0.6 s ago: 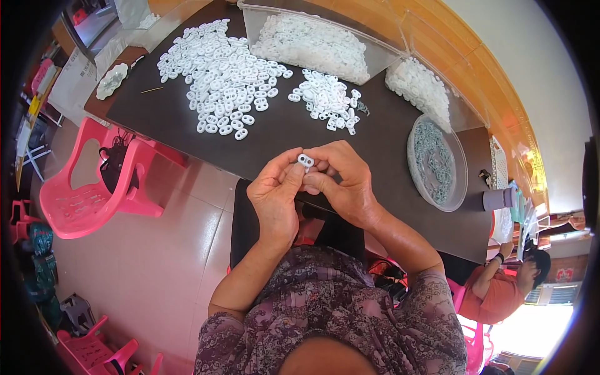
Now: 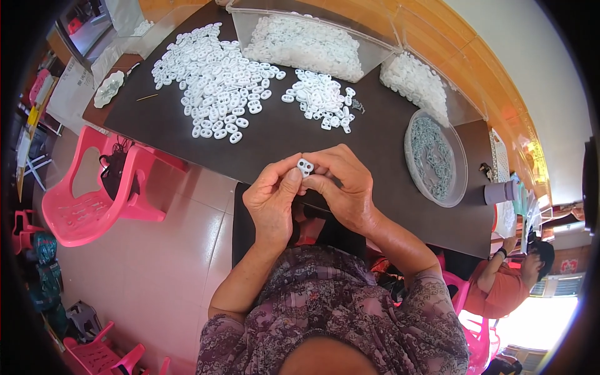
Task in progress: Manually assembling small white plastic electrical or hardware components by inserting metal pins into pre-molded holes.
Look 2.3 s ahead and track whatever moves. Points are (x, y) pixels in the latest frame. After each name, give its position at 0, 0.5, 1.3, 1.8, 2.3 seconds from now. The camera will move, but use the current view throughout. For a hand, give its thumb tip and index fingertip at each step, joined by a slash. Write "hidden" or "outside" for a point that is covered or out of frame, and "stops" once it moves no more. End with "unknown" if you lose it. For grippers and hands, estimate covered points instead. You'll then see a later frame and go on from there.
left hand: (297, 171)/(298, 157) (301, 176)/(300, 161) (300, 175)/(299, 160) (295, 178)/(298, 164) (292, 177)/(298, 170)

